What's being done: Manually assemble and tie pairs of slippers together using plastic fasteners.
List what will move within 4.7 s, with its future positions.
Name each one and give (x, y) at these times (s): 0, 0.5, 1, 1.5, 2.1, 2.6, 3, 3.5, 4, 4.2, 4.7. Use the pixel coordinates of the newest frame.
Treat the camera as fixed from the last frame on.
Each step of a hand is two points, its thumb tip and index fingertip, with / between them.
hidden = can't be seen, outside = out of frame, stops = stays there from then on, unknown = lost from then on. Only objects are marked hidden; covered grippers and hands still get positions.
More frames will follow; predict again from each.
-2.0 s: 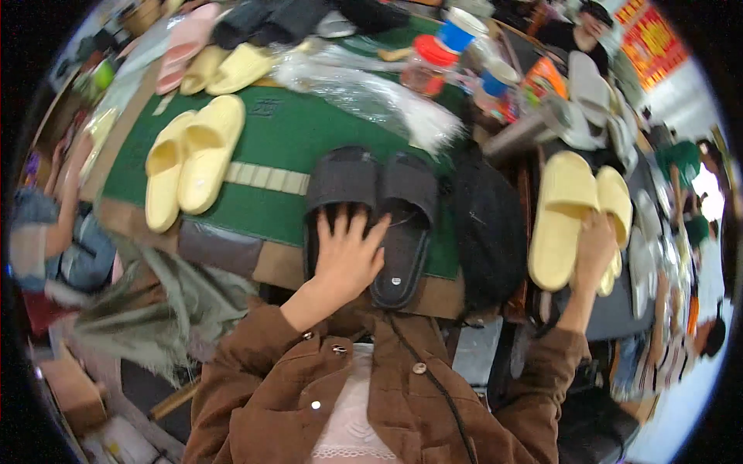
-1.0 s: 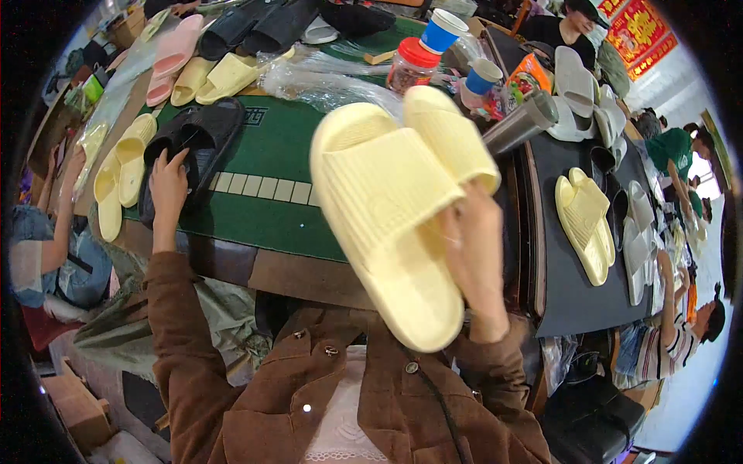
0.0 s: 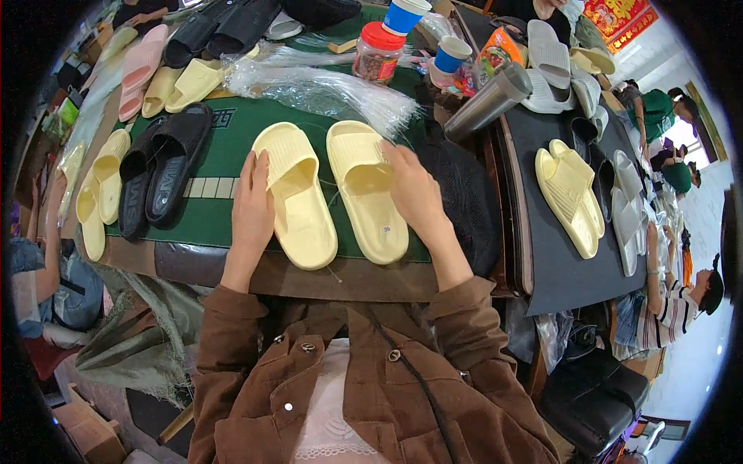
pair of yellow ribbed slippers: (334, 193) (343, 227) (346, 229) (349, 227) stops
clear plastic fastener: hidden hidden (418, 210) (464, 225) (416, 249) (428, 227) (420, 221) (355, 246) hidden hidden hidden
left hand: (263, 192)/(263, 152) (288, 219)/(295, 177) (289, 221)/(300, 180) (298, 220)/(308, 181) (364, 280)/(379, 265) (333, 263)/(343, 250) (303, 260)/(313, 253) (328, 254)/(323, 240) (350, 243)/(327, 200) (362, 246)/(335, 198) (362, 236)/(335, 208)
right hand: (402, 169)/(394, 146) (407, 224)/(401, 195) (424, 224)/(419, 203) (454, 226)/(443, 201) (459, 259)/(445, 249) (472, 237)/(471, 200) (481, 213)/(468, 188) (405, 277)/(379, 244) (391, 258)/(388, 222) (384, 251)/(382, 222) (382, 253)/(375, 228)

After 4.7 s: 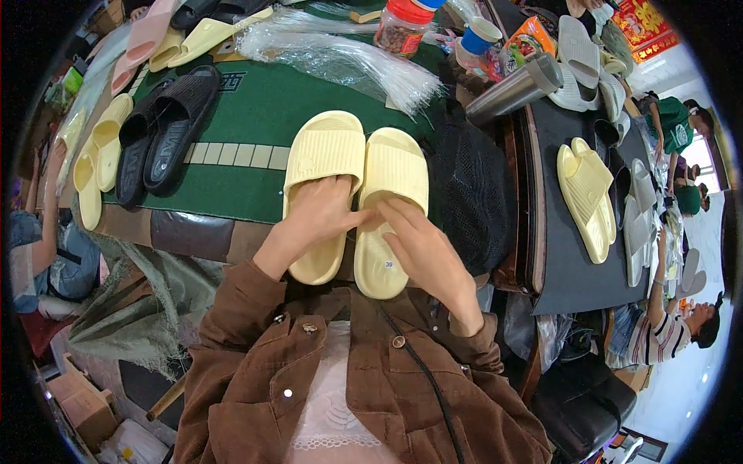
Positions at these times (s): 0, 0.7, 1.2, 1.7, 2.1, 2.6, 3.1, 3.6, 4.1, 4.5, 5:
left hand: (372, 213)/(345, 182) (375, 211)/(348, 178) (376, 211)/(348, 181) (377, 210)/(348, 187) (375, 209)/(350, 186) (346, 186)/(348, 163) (373, 119)/(374, 115) (364, 111)/(365, 109) (363, 111)/(364, 108) (365, 117)/(366, 112) (361, 119)/(366, 113)
right hand: (392, 234)/(387, 207) (426, 146)/(426, 146) (426, 141)/(426, 143) (385, 115)/(379, 115) (349, 124)/(361, 129) (386, 95)/(378, 107) (386, 104)/(382, 109) (382, 105)/(381, 102) (378, 112)/(375, 105) (375, 112)/(371, 103) (406, 101)/(397, 93)

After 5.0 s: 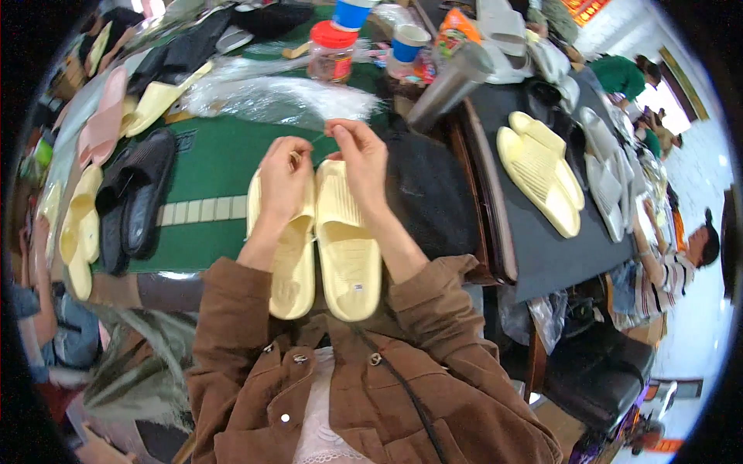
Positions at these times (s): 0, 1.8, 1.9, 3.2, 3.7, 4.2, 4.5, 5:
pair of yellow ribbed slippers: (316, 237) (286, 211) (276, 208) (92, 212) stops
pair of yellow ribbed slippers: (540, 172) (539, 188) (539, 188) (462, 193) (309, 214) (320, 216) stops
clear plastic fastener: hidden hidden hidden hidden hidden (353, 207) (354, 215) (332, 218)
left hand: (304, 154)/(307, 147) (295, 234)/(291, 201) (282, 226)/(279, 194) (116, 208)/(117, 194) (232, 222)/(228, 195) (287, 237)/(278, 196) (336, 254)/(341, 224) (209, 241)/(221, 227)
right hand: (340, 127)/(331, 122) (551, 179)/(555, 181) (551, 179)/(554, 180) (485, 181)/(482, 173) (322, 207)/(328, 194) (377, 190)/(364, 184) (388, 194)/(374, 186) (438, 181)/(437, 172)

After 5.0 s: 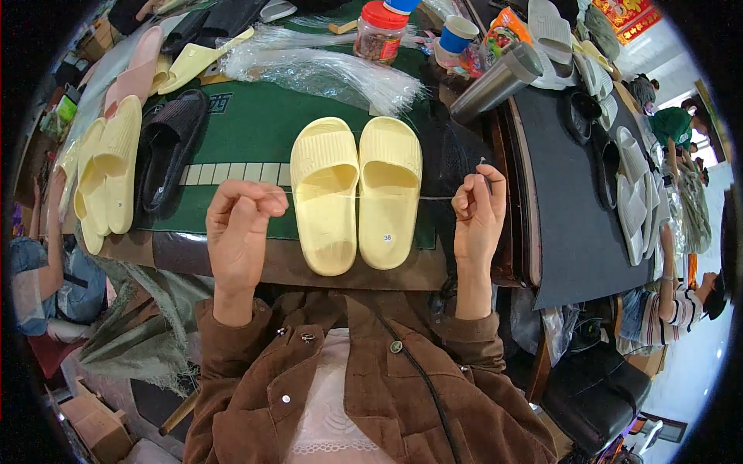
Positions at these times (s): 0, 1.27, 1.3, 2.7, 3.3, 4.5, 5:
pair of yellow ribbed slippers: (356, 193) (358, 192) (358, 191) (358, 209) stops
clear plastic fastener: (371, 197) hidden hidden (346, 118) (356, 124) (365, 115) (353, 114)
left hand: (239, 204)/(254, 191) (365, 223)/(335, 173) (369, 224)/(338, 171) (372, 197)/(350, 203) (373, 210)/(350, 197) (355, 123)/(355, 120) (352, 123)/(354, 119)
right hand: (480, 176)/(479, 168) (374, 175)/(374, 172) (374, 174)/(373, 172) (357, 121)/(356, 120) (354, 113)/(352, 119) (373, 111)/(362, 105) (361, 117)/(352, 108)

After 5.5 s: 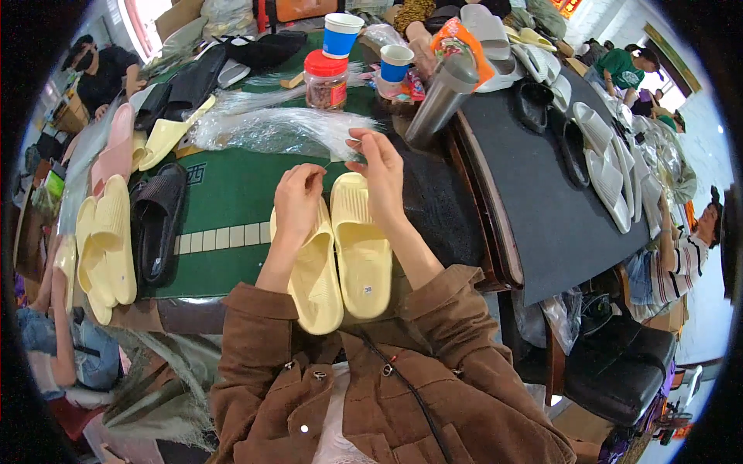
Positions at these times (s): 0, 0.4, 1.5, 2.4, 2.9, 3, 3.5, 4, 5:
pair of yellow ribbed slippers: (332, 251) (332, 251) (332, 251) (332, 251) (316, 245) (288, 242) (107, 243) stops
pair of light grey slippers: hidden hidden (559, 183) (551, 198) (545, 197) (544, 196) (541, 195) (490, 215) (305, 242)
left hand: (318, 177)/(321, 172) (314, 176)/(317, 172) (315, 179)/(318, 175) (322, 285)/(319, 254) (330, 258)/(324, 226) (297, 256)/(295, 225) (106, 235)/(103, 223) (131, 243)/(125, 229) (279, 258)/(260, 223)
right hand: (364, 139)/(350, 137) (628, 203)/(604, 175) (574, 210)/(575, 209) (573, 227)/(583, 199) (561, 193)/(556, 181) (560, 196)/(555, 183) (558, 201)/(556, 187) (506, 213)/(506, 184) (346, 206)/(333, 193)

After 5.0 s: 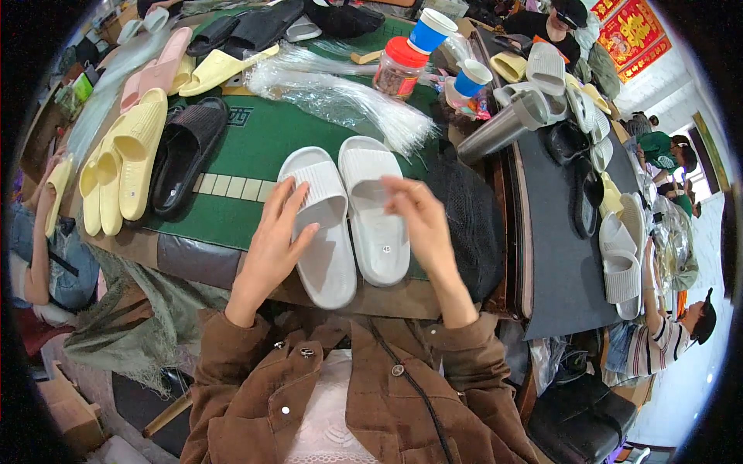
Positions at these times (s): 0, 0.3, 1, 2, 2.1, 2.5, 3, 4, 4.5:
pair of light grey slippers: (346, 220) (350, 218) (352, 226) (359, 228) stops
clear plastic fastener: hidden hidden hidden hidden hidden (409, 152) (391, 253) (368, 231) hidden
left hand: (311, 227)/(302, 186) (316, 224)/(309, 183) (326, 226)/(321, 189) (338, 235)/(336, 195) (339, 235)/(339, 195) (332, 231)/(335, 197) (359, 250)/(370, 239) (338, 260)/(341, 230) (381, 243)/(348, 202)
right hand: (394, 198)/(385, 181) (412, 175)/(406, 164) (549, 49)/(526, 19) (411, 133)/(407, 126) (407, 135)/(404, 128) (418, 158)/(407, 142) (455, 266)/(425, 245) (402, 238)/(397, 221) (373, 204)/(373, 209)

